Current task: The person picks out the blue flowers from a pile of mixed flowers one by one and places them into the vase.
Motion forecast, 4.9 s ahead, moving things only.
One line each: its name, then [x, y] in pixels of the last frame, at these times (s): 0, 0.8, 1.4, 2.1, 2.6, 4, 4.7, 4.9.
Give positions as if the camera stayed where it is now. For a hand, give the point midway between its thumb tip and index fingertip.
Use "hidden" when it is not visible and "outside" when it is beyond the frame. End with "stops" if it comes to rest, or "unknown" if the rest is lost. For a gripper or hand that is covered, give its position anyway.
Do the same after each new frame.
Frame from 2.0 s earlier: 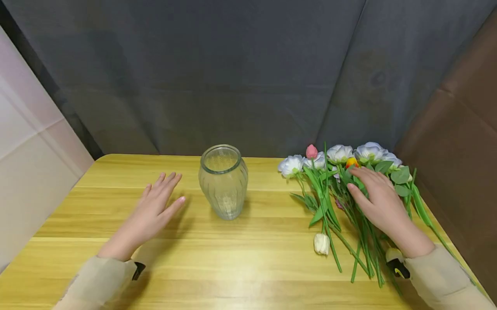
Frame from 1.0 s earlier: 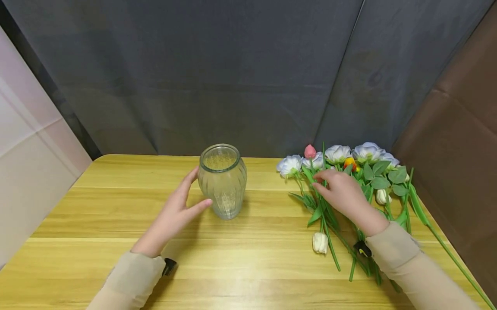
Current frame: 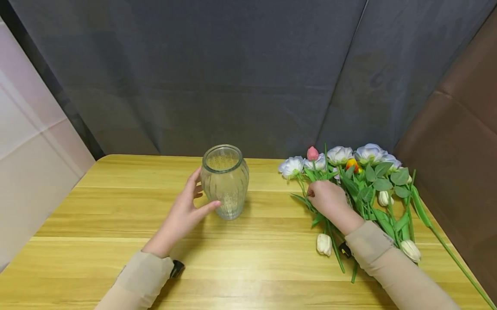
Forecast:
pale blue rose: [304, 189] [304, 190] [300, 188] [300, 171] [297, 160] [294, 152] [292, 149] [289, 150]
right hand: [296, 196] [295, 196] [295, 192] [293, 180] [290, 172] [285, 161] [282, 162] [279, 166]

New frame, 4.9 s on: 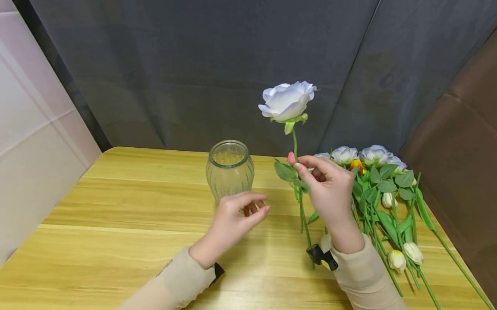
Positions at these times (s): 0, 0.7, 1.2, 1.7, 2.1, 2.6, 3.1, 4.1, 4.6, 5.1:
pale blue rose: [296, 148] [289, 153] [287, 153] [289, 152] [290, 151] [290, 149] [270, 138] [198, 106] [173, 113] [142, 119]
left hand: [257, 204] [281, 205] [281, 208] [279, 207] [276, 207] [271, 206] [262, 193] [227, 163] [223, 160] [208, 151]
right hand: [284, 163] [279, 166] [277, 168] [278, 167] [277, 166] [282, 161] [281, 160] [243, 184] [236, 184] [236, 182]

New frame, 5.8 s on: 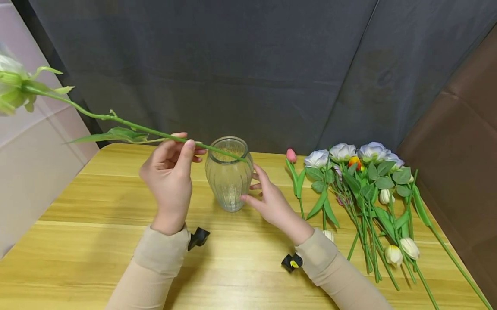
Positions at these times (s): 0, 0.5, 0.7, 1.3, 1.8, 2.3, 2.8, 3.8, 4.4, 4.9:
pale blue rose: [97, 117] [97, 118] [119, 115] [156, 108] [180, 106] [170, 116] [173, 115] [194, 120] stops
left hand: [184, 139] [182, 137] [191, 141] [200, 147] [206, 153] [208, 154] [210, 151] [215, 161] stops
right hand: [236, 179] [236, 179] [236, 179] [237, 179] [237, 180] [237, 180] [237, 181] [244, 182] [267, 179] [301, 172]

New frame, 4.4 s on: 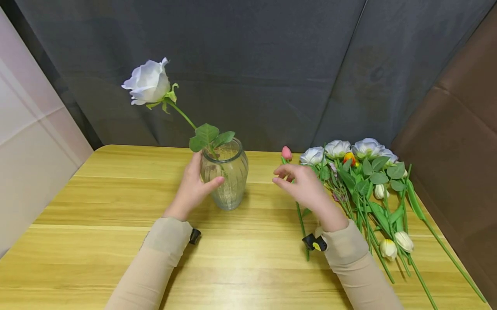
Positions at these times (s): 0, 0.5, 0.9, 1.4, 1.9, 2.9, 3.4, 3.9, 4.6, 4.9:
pale blue rose: [323, 173] [323, 173] [323, 173] [323, 173] [323, 175] [323, 174] [322, 169] [322, 160] [320, 152] [319, 148]
right hand: [262, 177] [296, 169] [317, 179] [326, 193] [325, 198] [331, 192] [327, 194] [332, 184] [322, 175] [322, 169]

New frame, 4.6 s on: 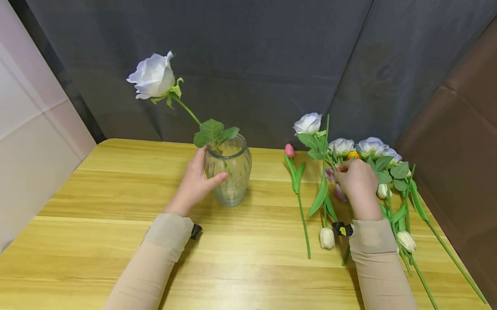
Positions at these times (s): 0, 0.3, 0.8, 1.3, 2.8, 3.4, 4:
pale blue rose: [325, 150] [324, 146] [319, 138] [318, 134] [323, 127] [322, 125] [326, 124]
left hand: [213, 156] [212, 156] [212, 157] [212, 157] [213, 156] [213, 156] [203, 152]
right hand: [325, 174] [325, 167] [323, 161] [325, 154] [324, 151] [316, 151] [317, 147]

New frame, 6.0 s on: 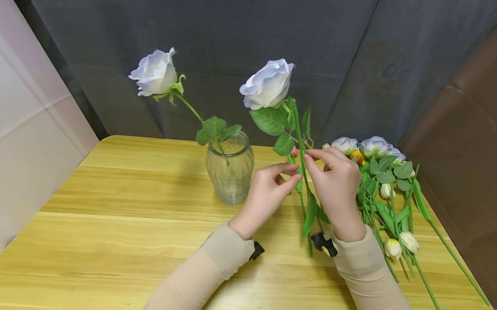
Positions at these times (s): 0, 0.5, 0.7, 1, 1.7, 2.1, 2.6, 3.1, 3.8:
pale blue rose: [295, 131] [292, 132] [293, 132] [301, 129] [324, 123] [326, 122] [330, 122] [339, 121] [330, 128]
white tulip: [306, 183] [306, 183] [305, 183] [304, 184] [299, 185] [293, 183] [282, 198] stops
left hand: [289, 172] [293, 176] [293, 177] [292, 178] [285, 176] [275, 171] [277, 174] [281, 171] [289, 175]
right hand: [295, 153] [293, 153] [294, 153] [300, 150] [316, 144] [316, 144] [316, 144] [314, 146] [304, 149]

